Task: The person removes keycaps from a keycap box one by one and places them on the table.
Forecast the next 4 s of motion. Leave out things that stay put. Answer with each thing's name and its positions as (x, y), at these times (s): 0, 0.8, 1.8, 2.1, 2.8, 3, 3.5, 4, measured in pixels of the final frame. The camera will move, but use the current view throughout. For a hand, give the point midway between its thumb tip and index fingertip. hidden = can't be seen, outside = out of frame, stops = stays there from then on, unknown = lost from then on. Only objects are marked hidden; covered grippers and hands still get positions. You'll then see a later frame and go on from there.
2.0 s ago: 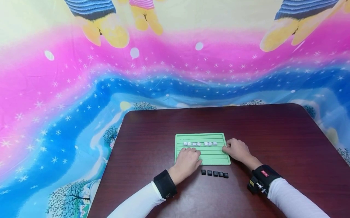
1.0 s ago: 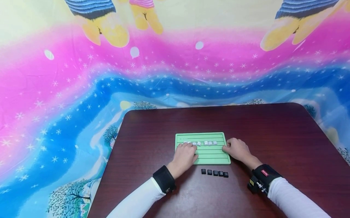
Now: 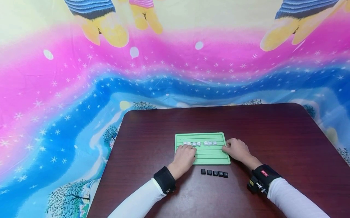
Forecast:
left hand: (196, 156) (195, 157) (197, 156) (198, 158) (201, 162) (201, 164) (201, 166) (202, 170)

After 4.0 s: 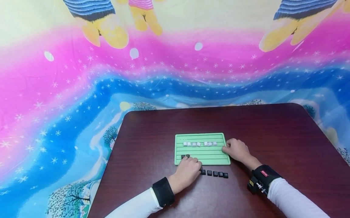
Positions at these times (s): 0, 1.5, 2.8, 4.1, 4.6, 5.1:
left hand: (202, 171) (203, 171) (194, 156) (189, 157) stops

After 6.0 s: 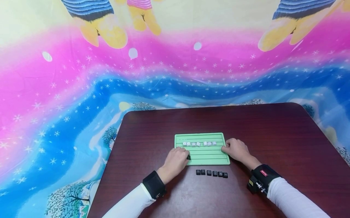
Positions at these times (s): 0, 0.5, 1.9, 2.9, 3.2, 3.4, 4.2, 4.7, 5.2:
black keycap: (189, 157) (190, 160) (193, 170) (194, 172) stops
left hand: (190, 160) (192, 163) (194, 171) (195, 174) (194, 172) (194, 168) (188, 156) (186, 157) (185, 158)

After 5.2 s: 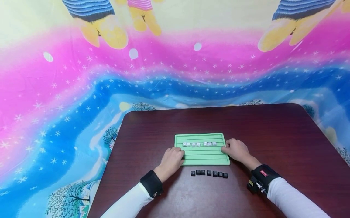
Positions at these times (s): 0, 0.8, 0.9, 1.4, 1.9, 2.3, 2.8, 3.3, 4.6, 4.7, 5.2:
black keycap: (183, 157) (183, 157) (183, 157) (184, 157) (185, 158) (185, 160) (185, 163) (187, 167) (189, 172) stops
left hand: (185, 159) (184, 158) (185, 158) (186, 159) (187, 160) (187, 163) (188, 165) (189, 168) (190, 174) (190, 174) (192, 172)

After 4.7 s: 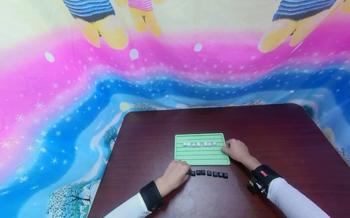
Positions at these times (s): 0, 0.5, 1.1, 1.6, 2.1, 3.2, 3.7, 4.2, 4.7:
left hand: (190, 174) (192, 172) (192, 163) (194, 159) (199, 155) (214, 146) (218, 144) stops

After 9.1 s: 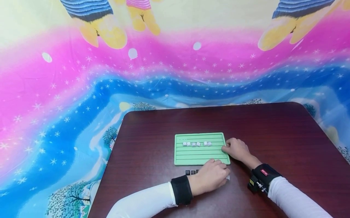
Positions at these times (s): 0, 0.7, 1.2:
white keycap: (228, 177) (229, 185) (227, 185)
left hand: (229, 177) (229, 185) (228, 185)

